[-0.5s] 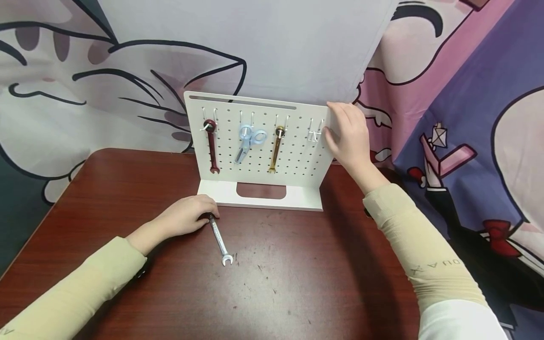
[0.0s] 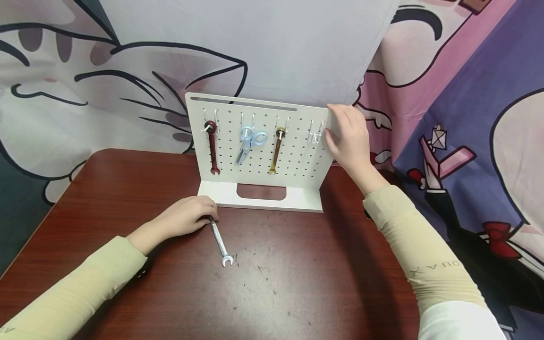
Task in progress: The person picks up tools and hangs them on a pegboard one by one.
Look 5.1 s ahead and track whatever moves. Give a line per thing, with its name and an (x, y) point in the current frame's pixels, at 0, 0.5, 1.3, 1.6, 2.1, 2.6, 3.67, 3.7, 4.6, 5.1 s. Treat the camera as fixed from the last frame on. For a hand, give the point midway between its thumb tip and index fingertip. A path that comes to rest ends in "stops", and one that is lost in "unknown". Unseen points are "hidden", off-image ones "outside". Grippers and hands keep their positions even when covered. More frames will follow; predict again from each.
silver combination wrench: (219, 239) (226, 237) (226, 234) (225, 233) (225, 224) (233, 215) (282, 187) (282, 187) (306, 172) (308, 167)
left hand: (210, 221) (211, 225) (209, 230) (211, 226) (214, 216) (230, 205) (282, 174) (284, 173) (311, 155) (314, 150)

